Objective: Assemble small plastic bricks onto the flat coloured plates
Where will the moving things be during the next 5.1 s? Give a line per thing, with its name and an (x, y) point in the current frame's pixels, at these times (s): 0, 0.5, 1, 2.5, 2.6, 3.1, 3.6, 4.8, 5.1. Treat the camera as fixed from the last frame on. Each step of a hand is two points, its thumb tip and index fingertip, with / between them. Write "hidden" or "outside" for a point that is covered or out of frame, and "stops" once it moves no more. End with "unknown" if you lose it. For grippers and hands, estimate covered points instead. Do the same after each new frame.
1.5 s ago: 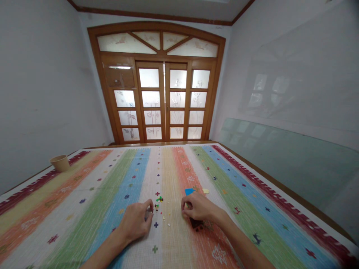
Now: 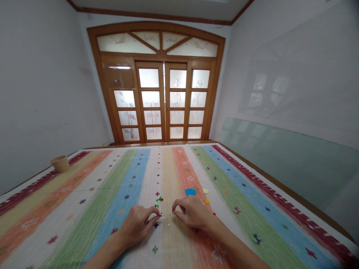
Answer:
small brown brick: (160, 215) (163, 218) (164, 218) (169, 206) (169, 206) (174, 202) (179, 197) (189, 202) hidden
left hand: (157, 217)/(158, 217) (160, 220)/(160, 220) (161, 219)/(161, 219) (153, 209)/(154, 210) stops
right hand: (176, 214)/(172, 213) (168, 221)/(165, 217) (167, 220)/(164, 218) (174, 209)/(171, 209) (174, 210)/(170, 209) (174, 204)/(175, 205) (180, 200)/(181, 200) (189, 206)/(192, 206) (198, 216)/(197, 216)

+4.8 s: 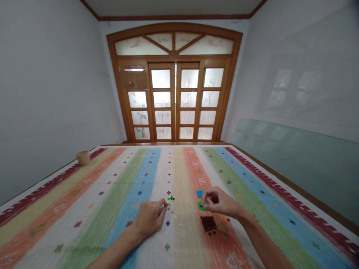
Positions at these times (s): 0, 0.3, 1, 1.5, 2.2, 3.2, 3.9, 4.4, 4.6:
right hand: (202, 208)/(205, 208) (211, 219)/(210, 219) (222, 226)/(220, 228) (222, 227)/(219, 228) (221, 227)/(220, 228) (211, 235)/(211, 233) (206, 221)/(203, 221) (201, 217)/(197, 217) (195, 211)/(193, 210)

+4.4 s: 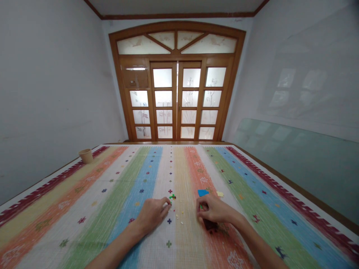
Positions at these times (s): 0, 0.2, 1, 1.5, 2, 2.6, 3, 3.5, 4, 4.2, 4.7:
small reddish-brown brick: hidden hidden (176, 212) (178, 213) (180, 209) (184, 203) (185, 202) (187, 199) (190, 196) (191, 196) (195, 198)
left hand: (168, 206)/(168, 205) (167, 205)/(169, 204) (175, 213)/(175, 212) (175, 214)/(176, 214) (174, 213)/(173, 214) (172, 210)/(172, 212) stops
right hand: (202, 216)/(199, 215) (196, 209)/(194, 209) (180, 214)/(179, 211) (181, 214)/(178, 213) (184, 209)/(181, 210) (186, 202)/(186, 204) (186, 201)/(186, 204) (187, 199)/(187, 203) (191, 198)/(192, 200) (192, 197)/(192, 199) (195, 198)/(199, 201)

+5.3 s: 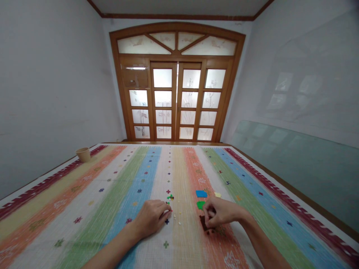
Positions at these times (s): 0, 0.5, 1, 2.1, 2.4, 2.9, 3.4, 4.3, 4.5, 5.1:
small cream brick: (175, 217) (175, 217) (175, 217) (175, 217) (175, 217) (175, 217) (175, 217) (176, 217) (176, 217) (178, 207)
left hand: (169, 211)/(170, 214) (170, 212)/(170, 214) (169, 211)/(170, 214) (164, 203)/(165, 203) (163, 203)/(164, 203) (163, 208)/(165, 209) (170, 216)/(171, 216) (171, 219)/(175, 222) stops
right hand: (209, 229)/(211, 226) (215, 229)/(213, 230) (214, 232)/(211, 232) (208, 222)/(207, 222) (202, 215)/(200, 215) (195, 212)/(191, 212) (185, 215)/(180, 215) (178, 218)/(176, 218) (179, 217)/(177, 217) (181, 208)/(178, 209)

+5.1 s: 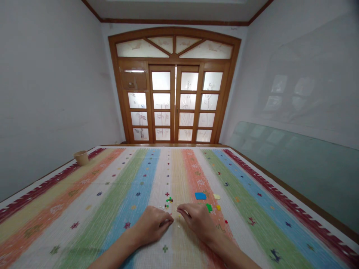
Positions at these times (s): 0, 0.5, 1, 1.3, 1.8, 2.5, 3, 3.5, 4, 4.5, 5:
small cream brick: (177, 210) (177, 207) (177, 207) (180, 205) (185, 199) (210, 177) (216, 190) (217, 193) hidden hidden hidden
left hand: (169, 222)/(173, 224) (168, 223)/(172, 226) (168, 224)/(172, 225) (168, 223)/(172, 225) (169, 223)/(173, 225) (169, 223)/(172, 225) (169, 223)/(173, 225) (169, 222)/(173, 224) (170, 222)/(173, 225) (169, 219)/(172, 222) (167, 215)/(170, 216)
right hand: (180, 211)/(177, 212) (182, 209)/(178, 210) (178, 207)/(178, 211) (180, 206)/(180, 209) (188, 198)/(190, 204) (210, 178)/(209, 180) (216, 188)/(215, 190) (219, 192)/(216, 194) (219, 191)/(216, 193) (211, 188)/(209, 189) (200, 195)/(197, 195)

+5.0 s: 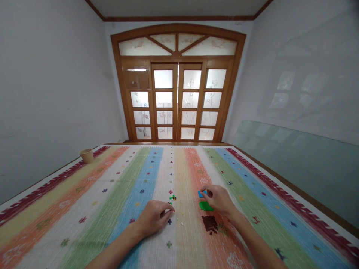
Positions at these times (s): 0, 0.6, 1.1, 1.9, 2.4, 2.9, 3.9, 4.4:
right hand: (203, 193)/(201, 193) (203, 210)/(199, 207) (203, 211)/(197, 209) (206, 209)/(198, 208) (204, 209)/(196, 206) (206, 209)/(197, 207) (216, 237)/(200, 228) (214, 236)/(201, 230)

